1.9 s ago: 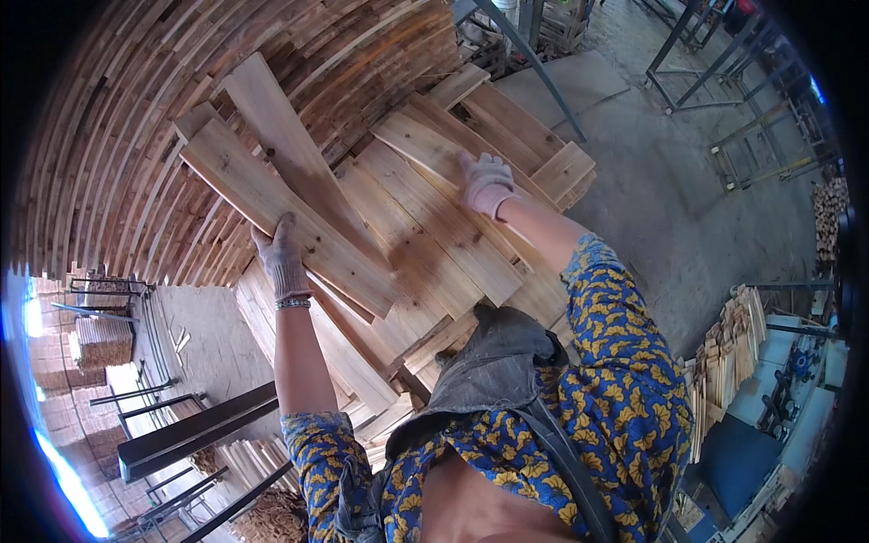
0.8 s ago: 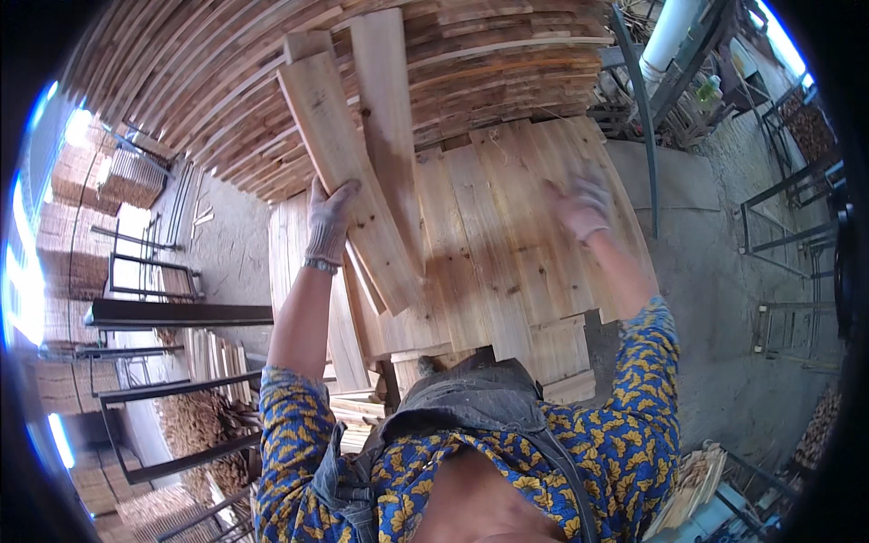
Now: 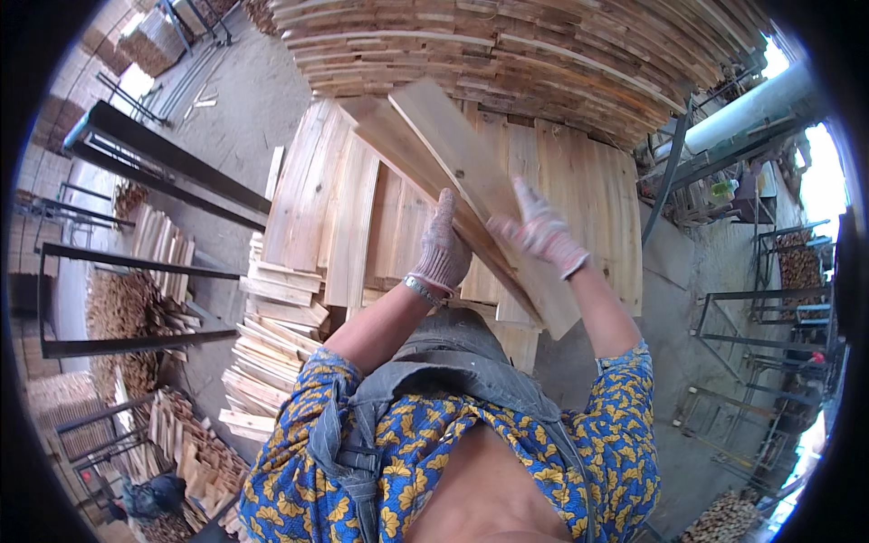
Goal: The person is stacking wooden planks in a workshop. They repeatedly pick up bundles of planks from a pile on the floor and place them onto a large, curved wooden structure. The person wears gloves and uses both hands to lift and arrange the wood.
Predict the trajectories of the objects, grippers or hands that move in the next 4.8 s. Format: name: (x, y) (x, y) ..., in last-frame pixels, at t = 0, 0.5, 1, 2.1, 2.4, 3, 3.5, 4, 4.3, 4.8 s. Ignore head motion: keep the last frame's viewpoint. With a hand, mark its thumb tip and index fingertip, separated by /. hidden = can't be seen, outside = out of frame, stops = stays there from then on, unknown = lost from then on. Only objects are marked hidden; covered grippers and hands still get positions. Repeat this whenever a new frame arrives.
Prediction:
small bundle of planks: (468, 204) (452, 230) (536, 213) (548, 211) (548, 211) (548, 211) (548, 211) (548, 211) (548, 211) (525, 216)
wooden plank: hidden hidden (460, 244) (406, 110) (408, 130) (413, 114) (407, 114) (431, 116) (417, 113) (399, 108)
reddish wooden plank: hidden hidden hidden (579, 173) (568, 180) (561, 161) (550, 162) (549, 159) (566, 161) (561, 153)
left hand: (448, 196)/(459, 189) (380, 227)/(349, 209) (375, 220)/(339, 201) (358, 144)/(362, 93) (394, 142)/(394, 112) (377, 124)/(387, 94) (372, 126)/(382, 94) (384, 121)/(401, 92) (375, 125)/(383, 90) (391, 203)/(390, 179)
right hand: (492, 228)/(510, 178) (479, 274)/(481, 213) (542, 252)/(554, 207) (602, 220)/(601, 185) (600, 228)/(598, 191) (602, 189)/(583, 153) (598, 192)/(579, 158) (575, 185)/(553, 153) (561, 174)/(550, 143) (534, 270)/(540, 221)

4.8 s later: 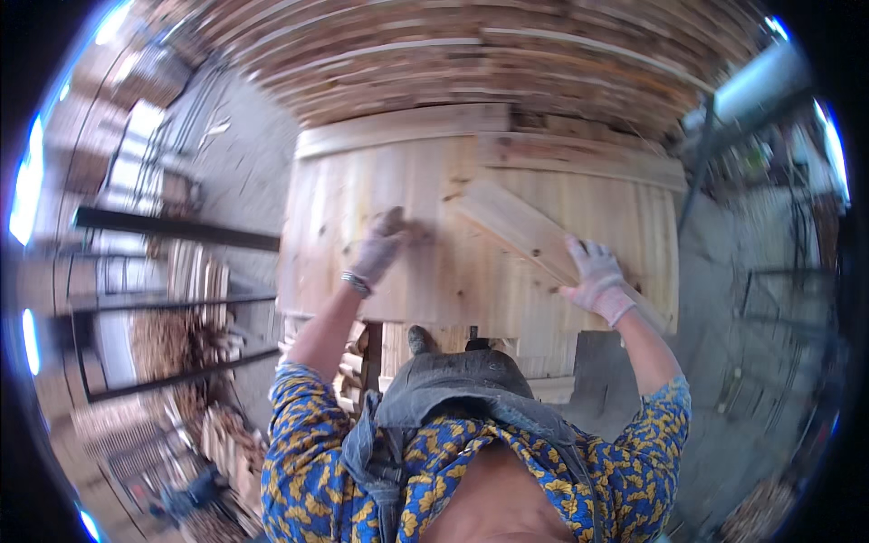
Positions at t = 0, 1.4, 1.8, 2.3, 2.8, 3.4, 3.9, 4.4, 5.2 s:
knotty wooden plank: hidden (343, 351) (363, 325) (309, 312) (388, 289) (381, 295) (385, 295) (370, 295) hidden
pale wooden plank: hidden (579, 344) (608, 349) (578, 252) (581, 252) (585, 251) (575, 289) (532, 329) hidden
left hand: (404, 239)/(401, 211) (313, 338)/(339, 331) (356, 311)/(365, 301) (328, 304)/(298, 302) (409, 309)/(411, 271) (400, 321)/(393, 270) (404, 323)/(396, 272) (401, 339)/(373, 310) (351, 400)/(355, 400)
right hand: (563, 295)/(567, 239) (607, 320)/(605, 303) (614, 329)/(646, 332) (603, 287)/(615, 239) (609, 282)/(617, 240) (616, 291)/(618, 240) (619, 308)/(597, 266) (454, 374)/(442, 351) (334, 324)/(349, 322)

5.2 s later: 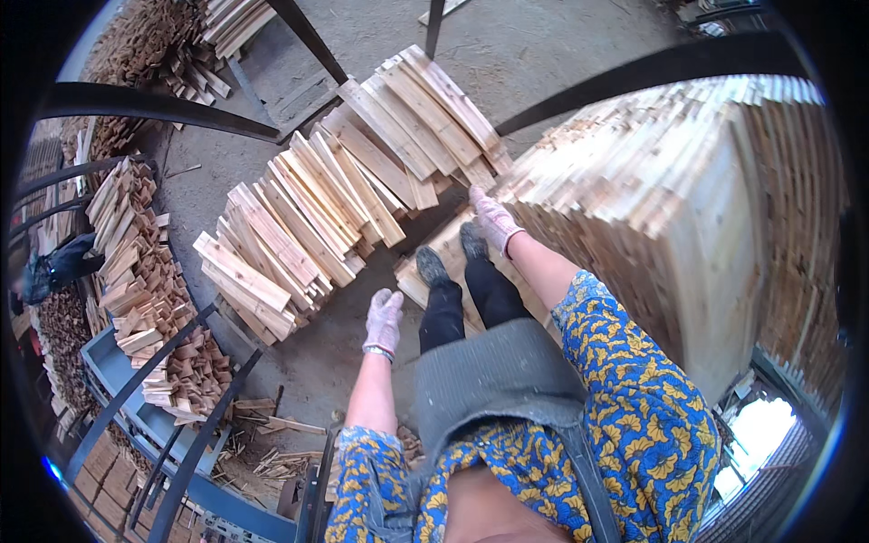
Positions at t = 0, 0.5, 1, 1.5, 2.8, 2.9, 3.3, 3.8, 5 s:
large bundle of planks: (428, 119) (428, 119) (414, 118) (420, 120) (405, 124) (400, 125) (397, 126) (403, 128) (398, 149)
left hand: (398, 295)/(390, 290) (404, 197)/(399, 194) (411, 158)/(401, 165) (406, 160)/(411, 155) (381, 154)/(389, 156) (369, 155)/(375, 157) (391, 161)/(373, 162) (386, 164)/(375, 166) (398, 177)/(369, 177)
right hand: (473, 192)/(472, 198) (497, 129)/(506, 140) (501, 134)/(502, 139) (509, 137)/(501, 140) (436, 171)/(436, 177) (430, 171)/(429, 181) (477, 137)/(475, 148) (444, 166)/(443, 179) (445, 157)/(437, 155)

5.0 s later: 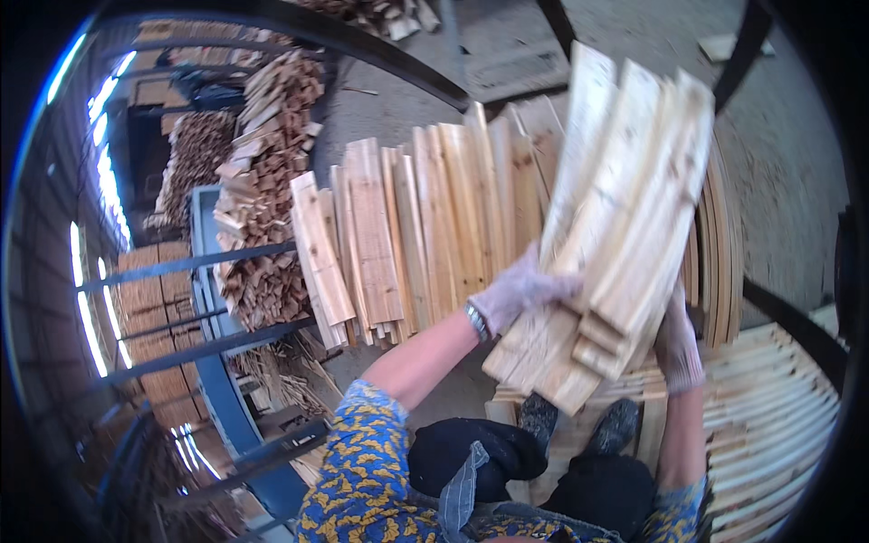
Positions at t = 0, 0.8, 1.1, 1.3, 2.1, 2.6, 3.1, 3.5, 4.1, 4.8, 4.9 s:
large bundle of planks: (611, 231) (608, 345) (531, 499) outside hidden hidden hidden hidden hidden hidden hidden
left hand: (579, 283)/(542, 240) (578, 449)/(549, 352) outside unknown
right hand: (676, 293)/(665, 272) (668, 390)/(622, 366) outside/(548, 531) unknown

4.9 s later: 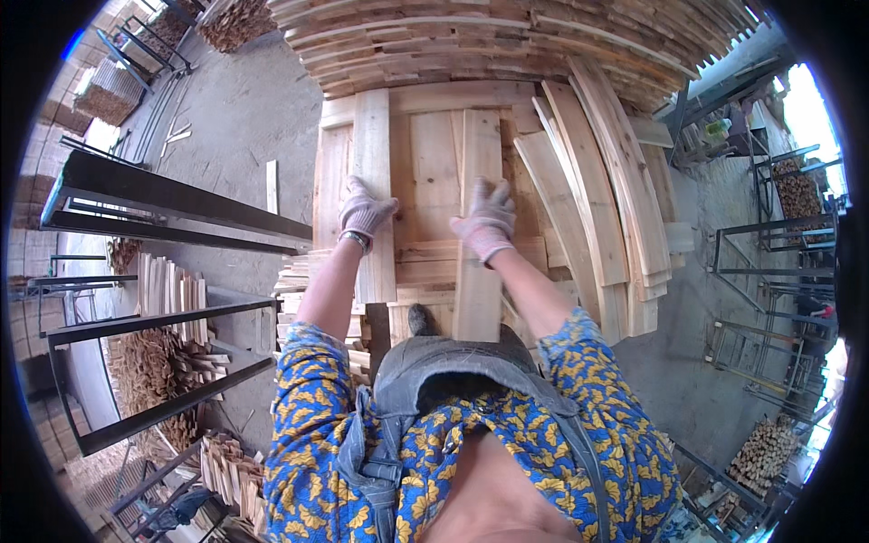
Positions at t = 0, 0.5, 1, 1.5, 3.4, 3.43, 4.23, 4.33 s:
large bundle of planks: (600, 204) (600, 204) (600, 204) (589, 186) (652, 165) stops
pale wooden plank: (373, 193) (344, 190) (325, 189) (307, 181) (325, 172) stops
wooden plank: (479, 224) (385, 191) (367, 190) (357, 180) stops
knotty wooden plank: hidden hidden hidden hidden (487, 178) (482, 179) (439, 184) (439, 184)
pair of wooden planks: hidden hidden hidden hidden hidden hidden (554, 196) (512, 193)
left hand: (393, 203)/(352, 182) (354, 194)/(324, 179) (331, 195)/(313, 180) (272, 176)/(281, 164) (369, 186)/(332, 175) (369, 187)/(333, 175) (366, 192)/(338, 178) (368, 194)/(339, 180)
right hand: (456, 219)/(484, 178) (360, 180)/(380, 155) (340, 182)/(365, 153) (565, 151)/(595, 109) (469, 189)/(486, 161) (462, 187)/(477, 161) (532, 186)/(561, 154) (506, 186)/(535, 148)

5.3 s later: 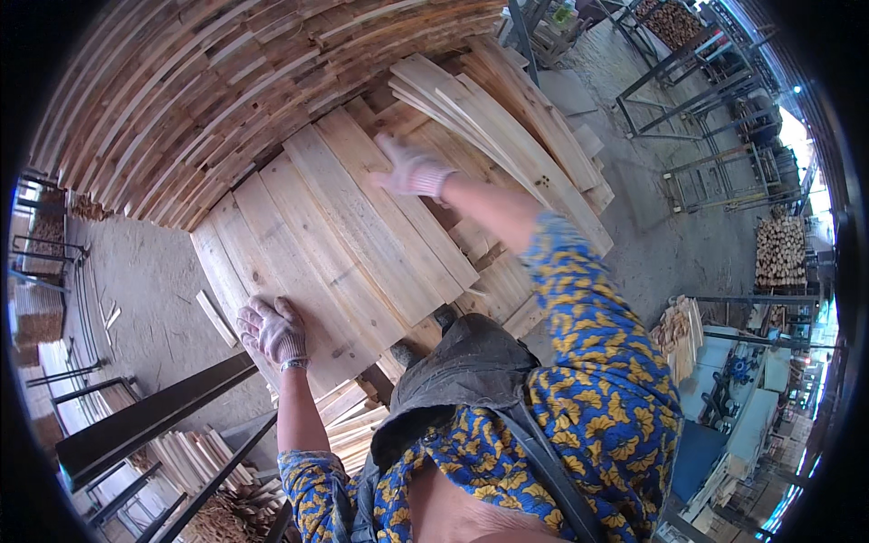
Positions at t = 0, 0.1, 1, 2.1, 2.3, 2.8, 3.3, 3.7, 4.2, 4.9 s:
large bundle of planks: (516, 136) (516, 136) (516, 136) (516, 136) (516, 136) (516, 136) (516, 136) (516, 136) (558, 99) (556, 102)
pair of pale planks: hidden hidden (480, 194) (456, 179) (447, 197) (438, 188) (438, 188) (438, 188) hidden hidden
few wooden planks: hidden hidden hidden (489, 137) (489, 137) (492, 145) (481, 159) (501, 155) (492, 159) (492, 159)
right hand: (383, 176)/(393, 138) (447, 160)/(461, 110) (451, 192)/(459, 148) (435, 184)/(443, 137) (426, 197)/(431, 153) (491, 157)/(496, 108) (473, 158)/(483, 115) (481, 151)/(489, 118) (538, 140)/(557, 106) (543, 144)/(553, 110)

